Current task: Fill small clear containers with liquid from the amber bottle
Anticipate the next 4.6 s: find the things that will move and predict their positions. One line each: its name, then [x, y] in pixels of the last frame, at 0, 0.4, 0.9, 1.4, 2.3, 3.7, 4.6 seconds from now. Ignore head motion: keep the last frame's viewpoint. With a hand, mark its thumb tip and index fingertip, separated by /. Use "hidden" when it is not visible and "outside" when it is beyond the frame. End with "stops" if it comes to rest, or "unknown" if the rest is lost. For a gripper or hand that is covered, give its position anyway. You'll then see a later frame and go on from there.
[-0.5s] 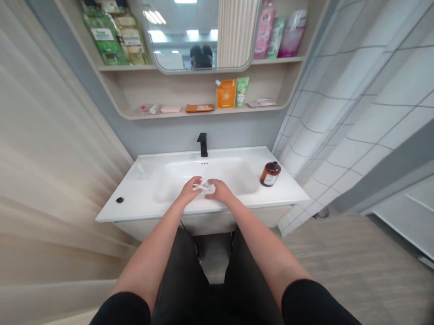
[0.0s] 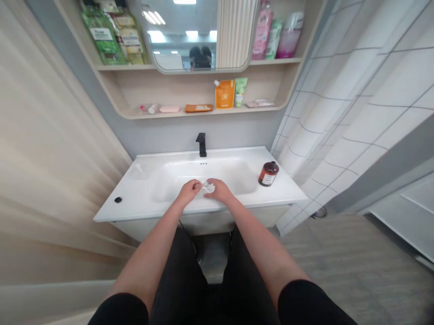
amber bottle with white label: [268, 174] [268, 174] [268, 174] [268, 174] [268, 174] [268, 174] [259, 178]
black bottle cap: [118, 200] [118, 200] [118, 200] [118, 200] [118, 200] hidden [168, 198]
small clear container: [209, 188] [209, 187] [209, 188] [209, 188] [209, 188] [132, 181] [132, 181]
white pump top: [202, 186] [200, 187] [203, 185] [200, 184] [201, 185] [127, 177] [127, 177]
right hand: [205, 196]/[206, 182] [205, 196]/[205, 182] [204, 196]/[205, 182] [204, 196]/[205, 182] [204, 196]/[205, 181] [212, 183]/[211, 180] [251, 180]/[261, 171]

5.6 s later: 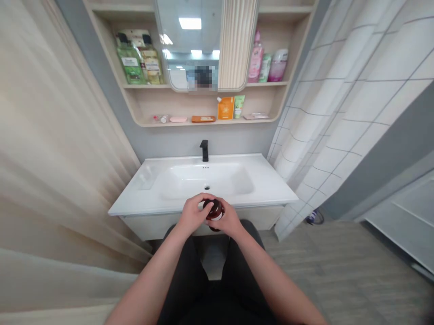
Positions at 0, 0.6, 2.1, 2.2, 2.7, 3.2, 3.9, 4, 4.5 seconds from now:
amber bottle with white label: [215, 213] [213, 214] [130, 195] [129, 193] [131, 193] [132, 191] [184, 190] [198, 192] [206, 202]
black bottle cap: [210, 204] [210, 204] [122, 187] [121, 185] [123, 184] [124, 184] [180, 181] [194, 185] [203, 193]
left hand: [212, 204]/[213, 199] [211, 206]/[210, 193] [137, 190]/[122, 184] [136, 190]/[119, 183] [180, 192]/[181, 193] [136, 184]/[123, 177] [190, 187]/[182, 178] [203, 191]/[196, 181] [202, 193]/[206, 189]
right hand: [206, 222]/[210, 201] [205, 225]/[209, 201] [228, 188]/[227, 187] [228, 189]/[227, 187] [227, 190]/[226, 188] [227, 190]/[226, 187] [212, 195]/[211, 183] [203, 203]/[204, 181] [199, 212]/[203, 190]

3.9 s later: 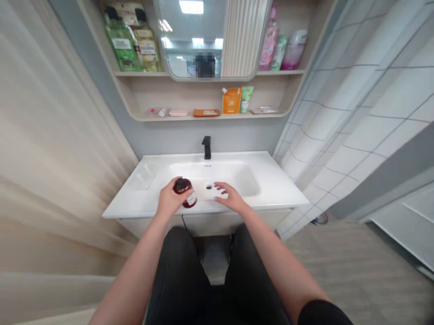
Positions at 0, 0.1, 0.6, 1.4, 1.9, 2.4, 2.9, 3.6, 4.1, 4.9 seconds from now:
amber bottle with white label: [185, 192] [200, 195] [209, 206] [209, 208] [208, 209] [208, 208] [210, 208] [206, 208] [192, 209] [134, 194]
black bottle cap: [180, 183] [196, 187] [207, 198] [204, 201] [201, 201] [202, 200] [141, 190] [123, 201] stops
left hand: [191, 190]/[183, 179] [206, 195]/[198, 183] [205, 198]/[209, 193] [207, 199]/[210, 195] [210, 198]/[207, 200] [206, 202]/[204, 201] [146, 192]/[138, 191] [133, 201]/[126, 193] [197, 217]/[189, 199] [140, 194]/[125, 190]
right hand: [215, 198]/[215, 185] [206, 208]/[207, 183] [202, 218]/[206, 193] [200, 219]/[206, 193] [199, 221]/[203, 197] [199, 222]/[205, 196] [202, 221]/[209, 194] [198, 222]/[205, 195] [188, 221]/[194, 196] [226, 192]/[226, 189]

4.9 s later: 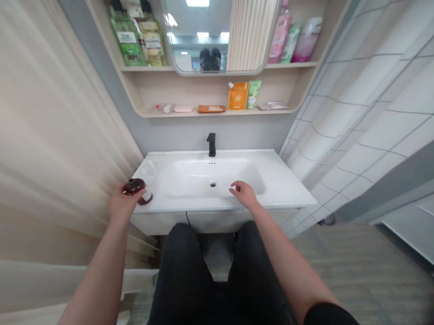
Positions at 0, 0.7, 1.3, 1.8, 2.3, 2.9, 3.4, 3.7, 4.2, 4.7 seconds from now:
small clear container: [151, 165] [151, 165] [156, 167] [213, 184] [213, 187] stops
left hand: [145, 190]/[130, 186] [144, 167]/[136, 162] [156, 170]/[154, 166] [208, 180]/[206, 180] [211, 185]/[210, 180] [212, 190]/[208, 181] [212, 190]/[206, 181] [212, 189]/[206, 181] [210, 188]/[208, 177] [204, 180]/[202, 179]
right hand: [231, 189]/[231, 187] [232, 190]/[231, 188] [231, 190]/[231, 189] [212, 192]/[210, 178] [210, 195]/[211, 183] [209, 196]/[212, 183] [209, 196]/[212, 183] [209, 196]/[212, 183] [210, 195]/[212, 182] [211, 194]/[214, 180]

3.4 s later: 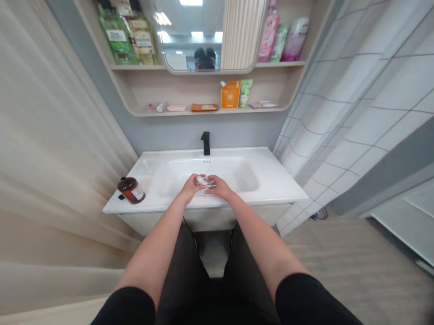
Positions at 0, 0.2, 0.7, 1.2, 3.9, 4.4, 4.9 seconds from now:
amber bottle with white label: [131, 190] [131, 190] [131, 190] [131, 190] hidden [155, 180] [190, 178]
left hand: [207, 187]/[201, 179] [207, 186]/[201, 179] [205, 185]/[202, 175] [199, 177]/[196, 177] unknown
right hand: [204, 193]/[207, 181] [204, 193]/[206, 181] [204, 193]/[207, 180] [205, 191]/[209, 177] [208, 188]/[214, 177] [208, 187]/[213, 175] [209, 189]/[211, 175]

